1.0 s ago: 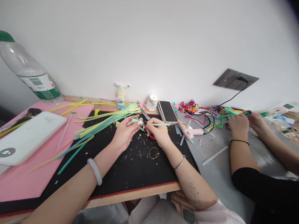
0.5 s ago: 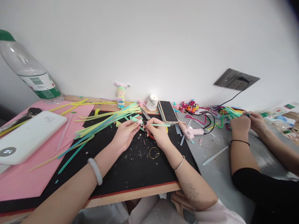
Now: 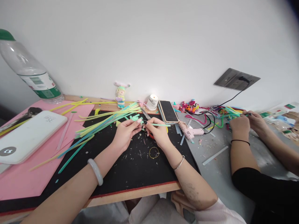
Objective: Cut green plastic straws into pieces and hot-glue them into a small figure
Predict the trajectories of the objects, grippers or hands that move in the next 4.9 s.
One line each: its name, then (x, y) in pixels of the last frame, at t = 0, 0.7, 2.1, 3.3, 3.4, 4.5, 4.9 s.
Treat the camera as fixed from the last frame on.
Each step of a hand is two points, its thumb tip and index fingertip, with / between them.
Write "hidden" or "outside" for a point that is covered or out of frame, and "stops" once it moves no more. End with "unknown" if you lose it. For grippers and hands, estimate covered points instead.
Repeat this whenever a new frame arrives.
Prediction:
long green straw: (158, 125) (158, 125) (157, 125) (154, 122) (155, 121) (149, 124) (159, 117)
short green straw piece: (141, 124) (141, 124) (141, 123) (137, 121) (140, 123) (142, 131) (141, 128)
left hand: (141, 120)/(141, 122) (141, 120)/(142, 122) (142, 121)/(143, 123) (144, 123)/(142, 125) (146, 127)/(143, 130) (148, 138)/(143, 142) (139, 123)/(129, 129)
right hand: (147, 122)/(147, 127) (146, 123)/(148, 127) (145, 123)/(147, 128) (148, 121)/(149, 130) (149, 120)/(152, 130) (145, 127)/(151, 134) (155, 116)/(156, 126)

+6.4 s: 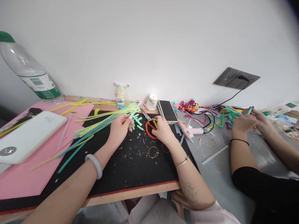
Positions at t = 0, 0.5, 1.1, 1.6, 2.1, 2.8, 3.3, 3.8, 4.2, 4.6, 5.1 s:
long green straw: (131, 114) (127, 110) (131, 110) (138, 112) (138, 112) hidden hidden hidden hidden hidden hidden
short green straw piece: hidden hidden hidden hidden hidden hidden hidden hidden (129, 112) (132, 111) (144, 118)
left hand: (133, 116)/(133, 120) (127, 113)/(128, 115) (130, 115)/(131, 117) (135, 117)/(134, 122) (135, 118)/(133, 123) (135, 122)/(134, 123) (133, 115)/(136, 114) (132, 115)/(137, 113) (130, 111)/(133, 109) (134, 112)/(137, 112) (147, 120)/(147, 116)
right hand: (155, 129)/(154, 120) (154, 127)/(157, 126) (147, 131)/(156, 131) (147, 132)/(156, 133) (149, 131)/(157, 134) (152, 125)/(160, 128) (154, 124)/(160, 128) (153, 124)/(159, 128) (152, 125)/(158, 128) (153, 119)/(154, 117) (152, 116)/(150, 123)

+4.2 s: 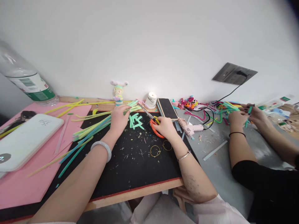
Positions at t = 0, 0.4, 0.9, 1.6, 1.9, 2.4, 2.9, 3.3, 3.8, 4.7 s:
short green straw piece: (128, 111) (132, 111) (144, 117) (149, 123) (148, 129) (148, 132) (150, 121) (150, 121) (150, 122) hidden
left hand: (130, 110)/(132, 108) (134, 112)/(136, 111) (147, 119)/(147, 115) (150, 124)/(146, 129) (151, 133)/(146, 136) (152, 138)/(146, 141) (149, 122)/(150, 125) (147, 122)/(150, 123) (148, 123)/(148, 125) (131, 109)/(135, 111)
right hand: (152, 123)/(158, 126) (154, 118)/(154, 116) (153, 115)/(151, 122) (152, 117)/(155, 126) (147, 123)/(153, 130) (146, 128)/(155, 133) (153, 116)/(156, 125) (153, 116)/(155, 125) (152, 117)/(155, 127) (150, 120)/(150, 124)

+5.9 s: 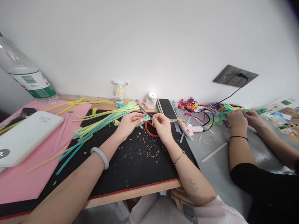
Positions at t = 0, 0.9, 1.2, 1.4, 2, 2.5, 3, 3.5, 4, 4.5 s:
left hand: (146, 120)/(145, 116) (151, 124)/(151, 115) (151, 123)/(151, 114) (150, 122)/(151, 114) (149, 123)/(148, 115) (135, 115)/(136, 119) (126, 114)/(128, 110) (125, 114)/(128, 112) (123, 114)/(129, 112) (134, 124)/(130, 124)
right hand: (152, 117)/(152, 120) (151, 118)/(152, 121) (151, 118)/(152, 121) (155, 115)/(154, 119) (151, 119)/(151, 121) (149, 122)/(145, 120) (148, 124)/(145, 122) (145, 127)/(142, 123) (143, 127)/(140, 125) (145, 124)/(141, 123)

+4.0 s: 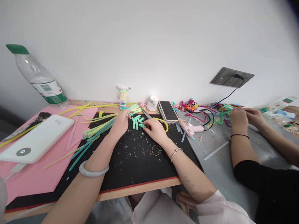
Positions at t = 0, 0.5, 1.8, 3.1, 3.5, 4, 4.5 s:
short green straw piece: hidden (135, 123) (129, 114) (131, 118) (131, 117) (133, 115) (135, 116)
left hand: (127, 116)/(133, 114) (137, 125)/(133, 125) (134, 113)/(133, 117) (133, 119)/(131, 121) (134, 117)/(134, 116) (136, 114)/(136, 109) (137, 116)/(138, 114)
right hand: (145, 127)/(143, 125) (148, 125)/(144, 123) (145, 122)/(145, 120) (147, 124)/(139, 119) (146, 124)/(141, 121) stops

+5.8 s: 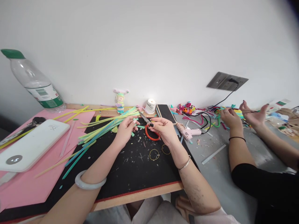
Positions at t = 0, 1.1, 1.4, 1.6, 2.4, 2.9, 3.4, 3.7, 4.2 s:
short green straw piece: (135, 120) (135, 120) (135, 122) (135, 122) (135, 120) (118, 113) (128, 117) (130, 119) (134, 120)
left hand: (138, 120)/(138, 118) (137, 120)/(137, 118) (135, 122)/(139, 121) (145, 128)/(145, 127) (139, 121)/(138, 124) (118, 114)/(121, 115) (132, 119)/(132, 111) (135, 119)/(136, 115) (135, 119)/(138, 122)
right hand: (152, 125)/(152, 120) (154, 121)/(149, 123) (161, 118)/(151, 117) (160, 119)/(149, 116) (158, 119)/(147, 117) (162, 119)/(158, 116) (194, 132)/(188, 120) (195, 134)/(186, 126) (193, 133)/(189, 126)

